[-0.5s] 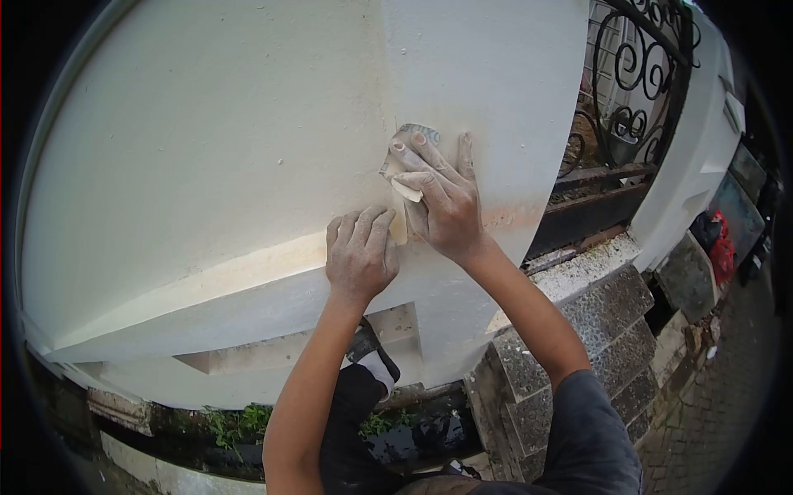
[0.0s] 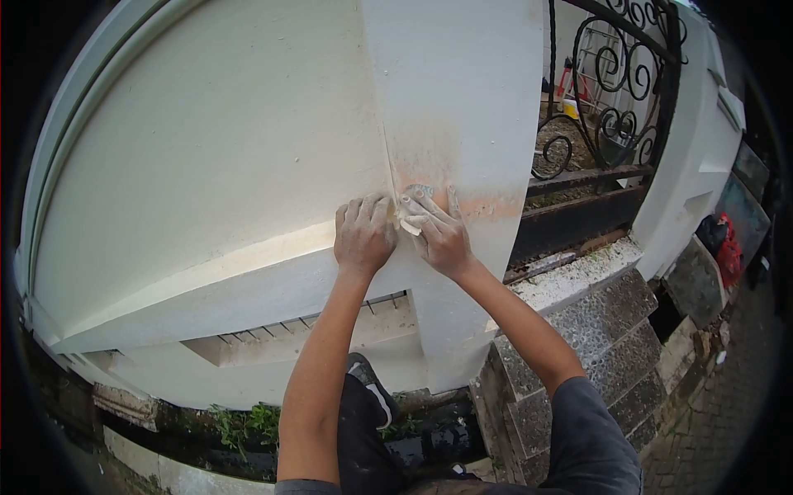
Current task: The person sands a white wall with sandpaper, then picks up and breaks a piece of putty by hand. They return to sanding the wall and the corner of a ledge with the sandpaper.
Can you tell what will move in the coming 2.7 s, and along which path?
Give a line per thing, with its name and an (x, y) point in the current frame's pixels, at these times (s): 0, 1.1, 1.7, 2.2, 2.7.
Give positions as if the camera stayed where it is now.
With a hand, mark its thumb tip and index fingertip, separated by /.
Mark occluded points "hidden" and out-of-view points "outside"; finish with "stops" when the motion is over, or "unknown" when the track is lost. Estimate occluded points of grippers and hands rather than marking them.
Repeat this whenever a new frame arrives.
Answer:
folded piece of sandpaper: (415, 205) (410, 144) (407, 192) (391, 151) (394, 140)
left hand: (384, 223)/(386, 201) (383, 224)/(386, 209) (381, 230)/(382, 223) (377, 225)/(378, 216) (375, 221)/(378, 213)
right hand: (415, 226)/(411, 220) (405, 171)/(402, 167) (403, 213)/(399, 209) (392, 175)/(389, 167) (397, 166)/(395, 158)

